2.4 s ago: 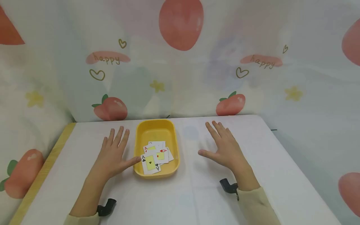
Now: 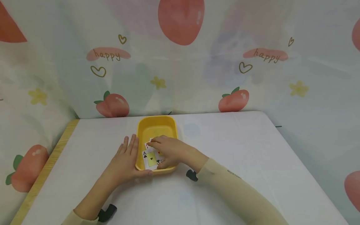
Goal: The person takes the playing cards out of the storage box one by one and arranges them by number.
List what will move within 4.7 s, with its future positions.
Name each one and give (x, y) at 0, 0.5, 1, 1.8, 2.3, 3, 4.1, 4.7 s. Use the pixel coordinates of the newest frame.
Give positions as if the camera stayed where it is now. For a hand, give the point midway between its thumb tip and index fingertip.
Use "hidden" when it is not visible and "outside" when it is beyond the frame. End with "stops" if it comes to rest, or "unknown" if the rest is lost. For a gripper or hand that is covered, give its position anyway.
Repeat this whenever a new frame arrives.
ace of clubs playing card: (151, 159) (151, 159) (152, 160) (152, 159) (158, 150) (172, 137) (191, 125) (193, 126)
right hand: (159, 156) (157, 158) (157, 159) (159, 159) (164, 150) (179, 137) (197, 124) (200, 125)

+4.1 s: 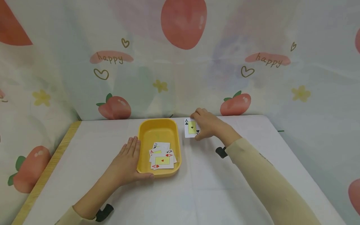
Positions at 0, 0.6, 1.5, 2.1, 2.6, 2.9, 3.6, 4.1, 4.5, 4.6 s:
ace of hearts playing card: (163, 161) (163, 161) (163, 161) (163, 161) (163, 161) (163, 161) (163, 161) (159, 161) (158, 156) (158, 155)
right hand: (199, 127) (201, 129) (199, 133) (200, 134) (192, 132) (186, 134) (170, 150) (165, 162) (161, 155) (162, 155)

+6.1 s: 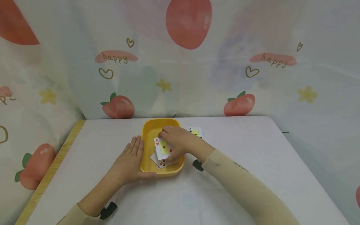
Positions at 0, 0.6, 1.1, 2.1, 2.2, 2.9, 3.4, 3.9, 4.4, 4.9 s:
ace of hearts playing card: (164, 148) (177, 140) (187, 137) (207, 131) (209, 131) (214, 132) (212, 133) stops
right hand: (169, 149) (182, 141) (192, 137) (212, 131) (214, 131) (219, 132) (218, 133) (216, 135) (216, 134) (204, 130)

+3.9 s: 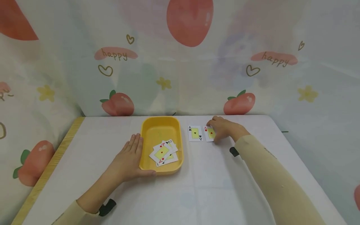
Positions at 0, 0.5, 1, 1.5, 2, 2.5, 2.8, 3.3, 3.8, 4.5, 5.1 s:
ace of diamonds playing card: (162, 153) (162, 153) (162, 153) (162, 153) (162, 153) (162, 153) (161, 154) (163, 152) (162, 152) (162, 151) (167, 145)
right hand: (216, 133) (215, 133) (204, 128) (187, 135) (176, 143) (168, 153) (168, 155) (167, 152) (168, 153) (168, 151) (172, 147)

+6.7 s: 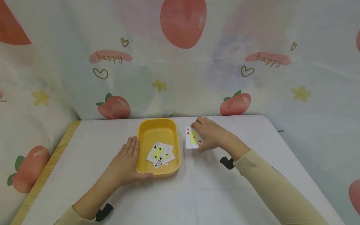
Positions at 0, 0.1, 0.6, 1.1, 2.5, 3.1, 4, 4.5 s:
ace of diamonds playing card: (194, 137) (196, 138) (204, 137) (213, 135) (225, 132) stops
right hand: (201, 137) (203, 136) (212, 136) (221, 134) (232, 131) (231, 132) (228, 131) (212, 128)

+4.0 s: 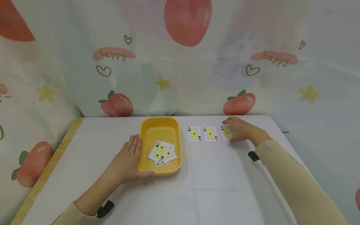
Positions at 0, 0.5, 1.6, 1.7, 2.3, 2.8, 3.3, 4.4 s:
two of spades playing card: (160, 151) (160, 151) (160, 151) (160, 151) (159, 152) (159, 152) (156, 151) (177, 143)
right hand: (232, 132) (215, 128) (167, 148) (167, 150) (168, 155) (168, 155) (165, 152) (184, 143)

